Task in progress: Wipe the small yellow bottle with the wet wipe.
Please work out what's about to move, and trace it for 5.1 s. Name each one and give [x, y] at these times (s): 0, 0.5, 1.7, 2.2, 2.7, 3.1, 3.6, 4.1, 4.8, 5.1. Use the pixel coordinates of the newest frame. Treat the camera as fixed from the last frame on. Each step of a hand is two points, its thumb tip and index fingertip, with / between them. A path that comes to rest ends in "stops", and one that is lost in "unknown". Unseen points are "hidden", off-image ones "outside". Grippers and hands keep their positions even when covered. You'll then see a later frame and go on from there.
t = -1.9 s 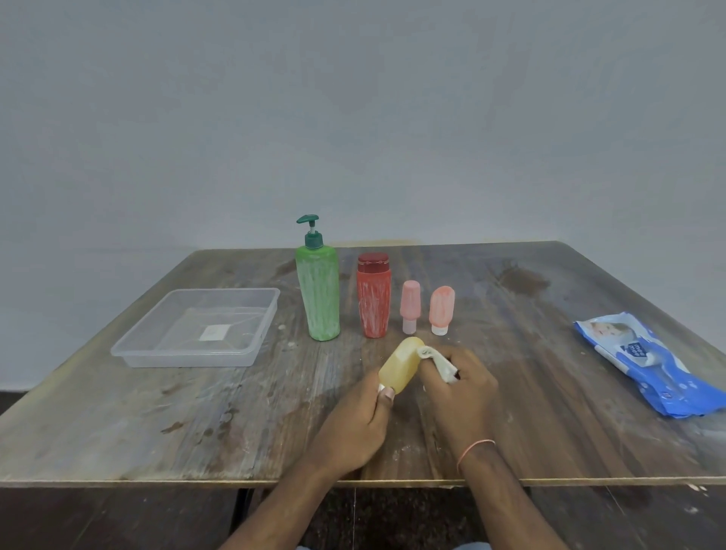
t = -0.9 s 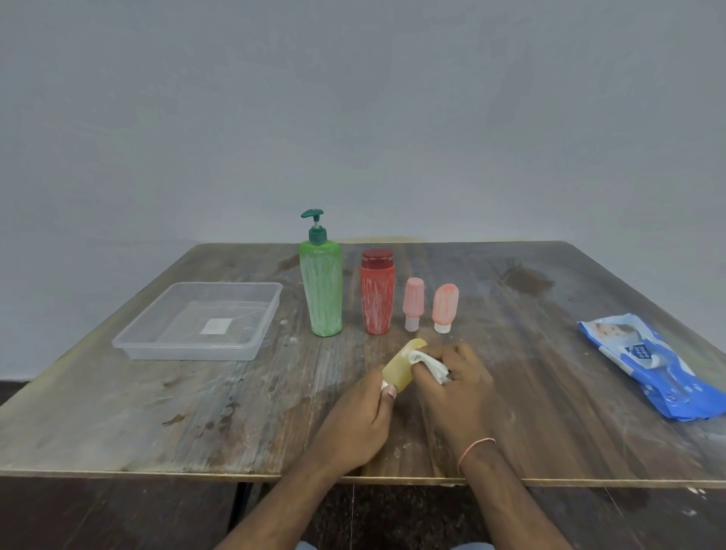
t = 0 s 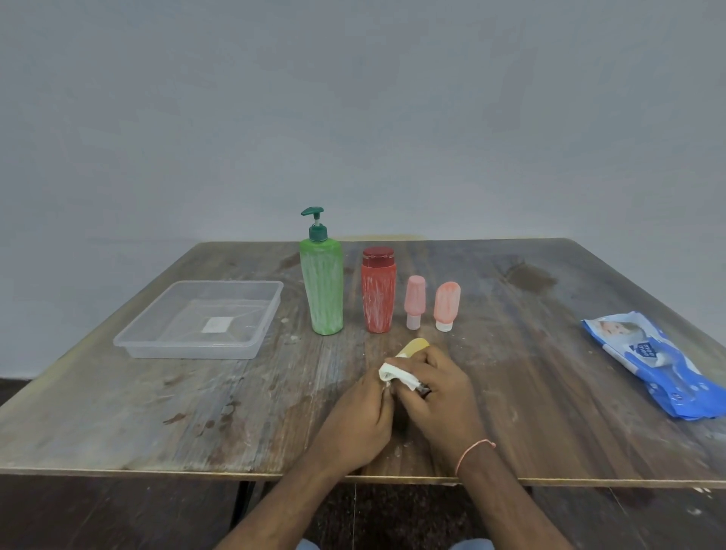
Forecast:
small yellow bottle: [404, 359] [405, 367] [371, 338] [385, 345] [406, 368] [377, 344] [386, 344] [387, 350] [417, 327] [489, 311]
white wet wipe: [399, 375] [439, 350] [397, 381] [403, 366] [438, 349] [398, 371] [394, 378] [414, 363] [518, 391] [535, 396]
left hand: [396, 385]/[407, 364] [396, 387]/[401, 381] [370, 360]/[380, 355] [386, 370]/[394, 365] [399, 390]/[403, 395] [376, 367]/[388, 362] [388, 382]/[392, 358] [387, 384]/[396, 367] [423, 358]/[412, 332] [490, 341]/[484, 323]
right hand: [398, 375]/[389, 355] [430, 349]/[430, 333] [390, 379]/[390, 375] [405, 372]/[398, 354] [431, 352]/[428, 335] [401, 380]/[390, 362] [398, 382]/[386, 361] [412, 367]/[406, 349] [511, 381]/[504, 380] [529, 387]/[518, 388]

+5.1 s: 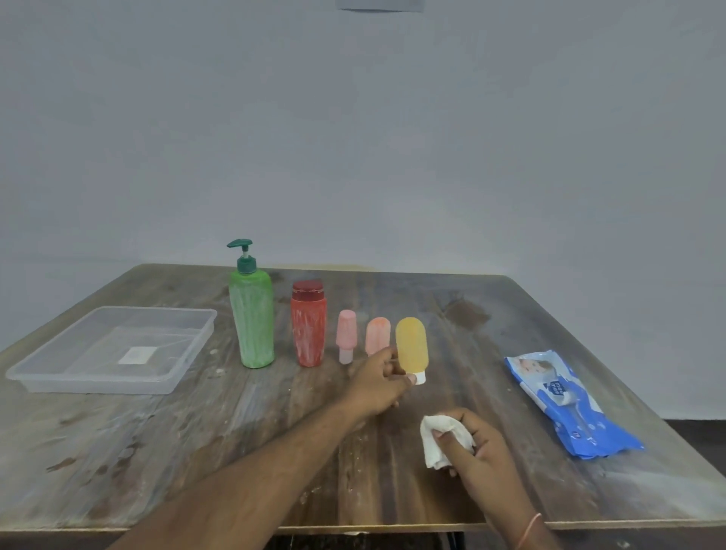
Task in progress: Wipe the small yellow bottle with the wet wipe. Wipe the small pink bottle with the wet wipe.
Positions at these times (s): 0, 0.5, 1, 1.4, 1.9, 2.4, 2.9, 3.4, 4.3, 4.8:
small yellow bottle: [412, 348] [431, 341] stops
small salmon-pink bottle: [377, 339] [377, 339] [377, 339] [377, 337] [366, 367] [327, 392] [329, 394] [322, 388] [332, 392] [330, 390]
white wet wipe: [441, 437] [443, 438] [443, 439] [443, 440] [442, 437] [369, 426] [346, 410] [331, 420] stops
left hand: [411, 378]/[408, 360] [421, 359]/[422, 352] [425, 366]/[416, 341] [395, 333]/[375, 306] [360, 357]/[364, 350] [326, 435]/[325, 397] [327, 430]/[331, 399] [316, 423]/[322, 393] [318, 431]/[327, 389] [319, 431]/[323, 384]
right hand: [435, 428]/[428, 428] [436, 429]/[429, 424] [437, 428]/[428, 424] [434, 427]/[428, 427] [436, 430]/[428, 429] [363, 419]/[357, 413] [338, 414]/[334, 399] [326, 423]/[324, 407] [326, 426]/[320, 411] [329, 420]/[329, 405]

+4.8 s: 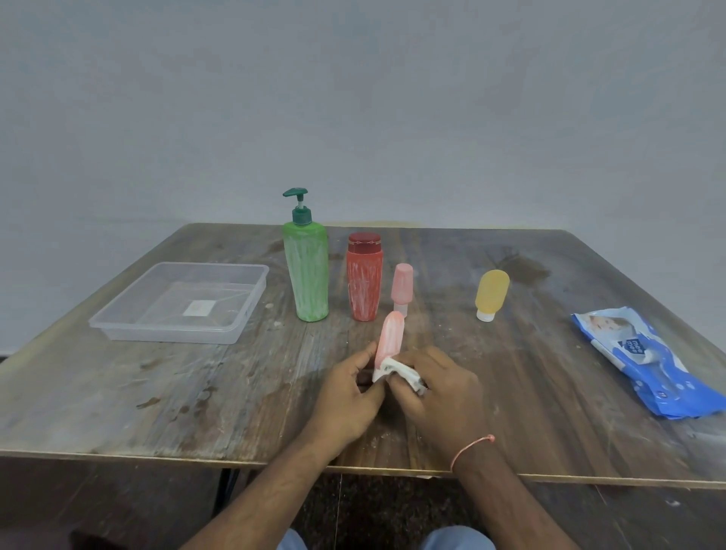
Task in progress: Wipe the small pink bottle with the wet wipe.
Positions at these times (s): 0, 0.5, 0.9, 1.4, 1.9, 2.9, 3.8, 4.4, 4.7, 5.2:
small salmon-pink bottle: [389, 344] [396, 347] [395, 347] [391, 346] [391, 350] [402, 361] [406, 360] [401, 356] [397, 352] [402, 362]
white wet wipe: [399, 372] [393, 370] [404, 365] [416, 360] [417, 364] [436, 354] [415, 367] [403, 367] [395, 386] [429, 346]
left hand: [385, 382]/[386, 337] [386, 383]/[396, 338] [389, 379]/[399, 339] [385, 374]/[393, 344] [385, 375]/[394, 345] [395, 387]/[404, 349] [398, 387]/[408, 356] [396, 383]/[407, 364] [387, 390]/[400, 350] [392, 384]/[403, 352]
right hand: [398, 371]/[395, 357] [393, 372]/[391, 354] [398, 367]/[402, 355] [410, 359]/[413, 357] [408, 361]/[408, 359] [426, 350]/[427, 349] [409, 366]/[408, 359] [402, 369]/[392, 356] [394, 385]/[383, 381] [430, 352]/[426, 333]

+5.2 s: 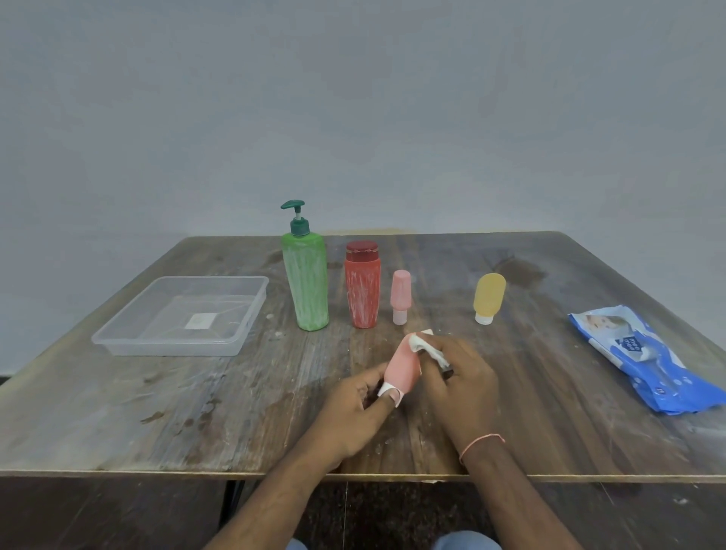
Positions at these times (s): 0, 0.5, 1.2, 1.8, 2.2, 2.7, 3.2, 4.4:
small salmon-pink bottle: [403, 367] [383, 347] [407, 369] [397, 357] [387, 342] stops
white wet wipe: [429, 350] [400, 370] [441, 349] [399, 388] [409, 367] [415, 365] [415, 365] [411, 377]
left hand: [394, 390]/[403, 358] [378, 373]/[387, 353] [400, 394]/[401, 357] [389, 393]/[404, 357] [385, 371]/[390, 346] [392, 376]/[371, 341] [387, 376]/[378, 345] [390, 382]/[381, 348]
right hand: [430, 357]/[425, 338] [398, 377]/[393, 362] [436, 347]/[433, 342] [400, 386]/[382, 382] [406, 370]/[398, 357] [409, 367]/[406, 352] [407, 365]/[403, 350] [402, 377]/[402, 371]

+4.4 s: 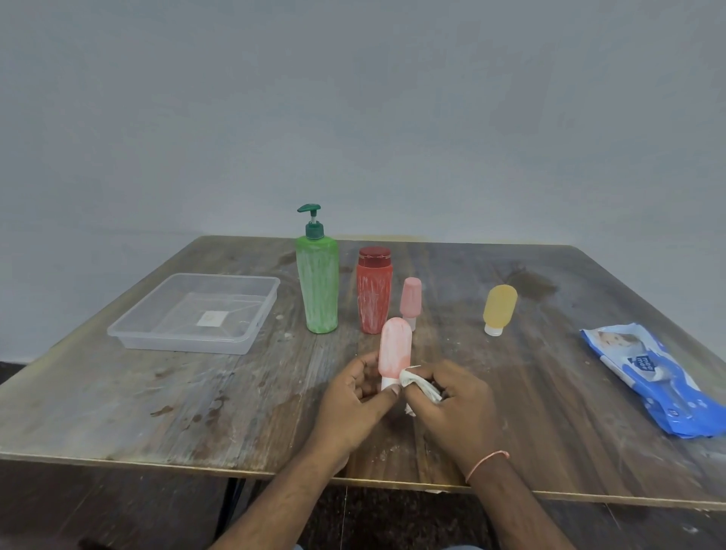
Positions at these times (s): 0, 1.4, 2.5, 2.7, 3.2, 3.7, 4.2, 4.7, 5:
small salmon-pink bottle: [395, 352] [400, 358] [400, 355] [405, 355] [405, 360] [408, 363] [410, 369] [414, 376] [414, 377]
white wet wipe: [419, 384] [406, 385] [420, 386] [419, 381] [435, 371] [432, 375] [442, 366] [452, 363] [452, 363]
left hand: [397, 388]/[390, 354] [399, 404]/[393, 359] [399, 392]/[393, 357] [398, 393]/[400, 360] [397, 392]/[401, 358] [398, 392]/[403, 358] [400, 396]/[405, 358] [403, 404]/[404, 361] [402, 402]/[403, 361]
right hand: [411, 384]/[410, 378] [406, 386]/[402, 373] [410, 381]/[416, 385] [410, 381]/[410, 371] [424, 368]/[426, 363] [424, 370]/[425, 371] [433, 362]/[435, 362] [444, 358]/[443, 356] [443, 359]/[443, 360]

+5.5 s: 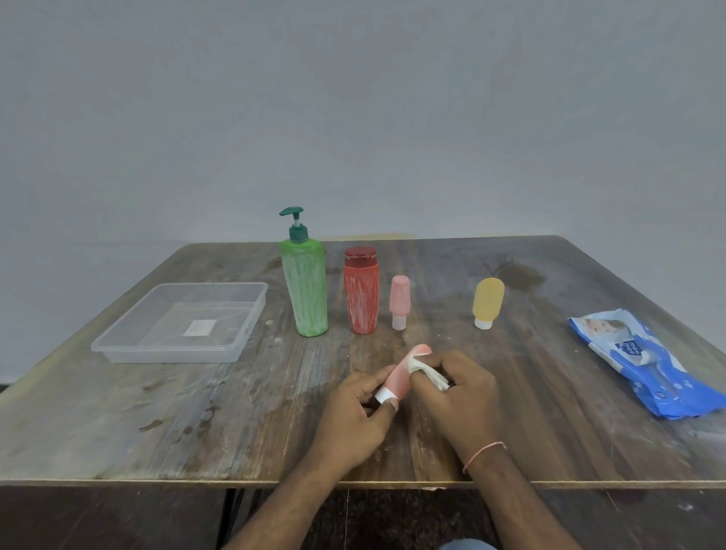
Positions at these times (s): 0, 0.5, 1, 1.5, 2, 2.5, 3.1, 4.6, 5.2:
small salmon-pink bottle: [403, 373] [405, 380] [401, 367] [399, 366] [405, 378] [401, 369] [391, 354] [405, 382] [407, 378]
white wet wipe: [428, 372] [435, 362] [410, 382] [400, 377] [429, 351] [403, 367] [421, 365] [430, 359] [443, 351]
left hand: [393, 399]/[395, 358] [398, 402]/[401, 359] [394, 394]/[398, 355] [394, 396]/[401, 356] [396, 400]/[401, 359] [394, 395]/[399, 364] [388, 389]/[385, 356] [408, 408]/[407, 371] [399, 407]/[398, 371]
right hand: [419, 371]/[420, 370] [430, 366]/[425, 354] [404, 382]/[401, 370] [397, 384]/[390, 367] [428, 360]/[421, 338] [408, 378]/[397, 356] [409, 363]/[409, 365] [428, 365]/[421, 344] [435, 351]/[432, 353]

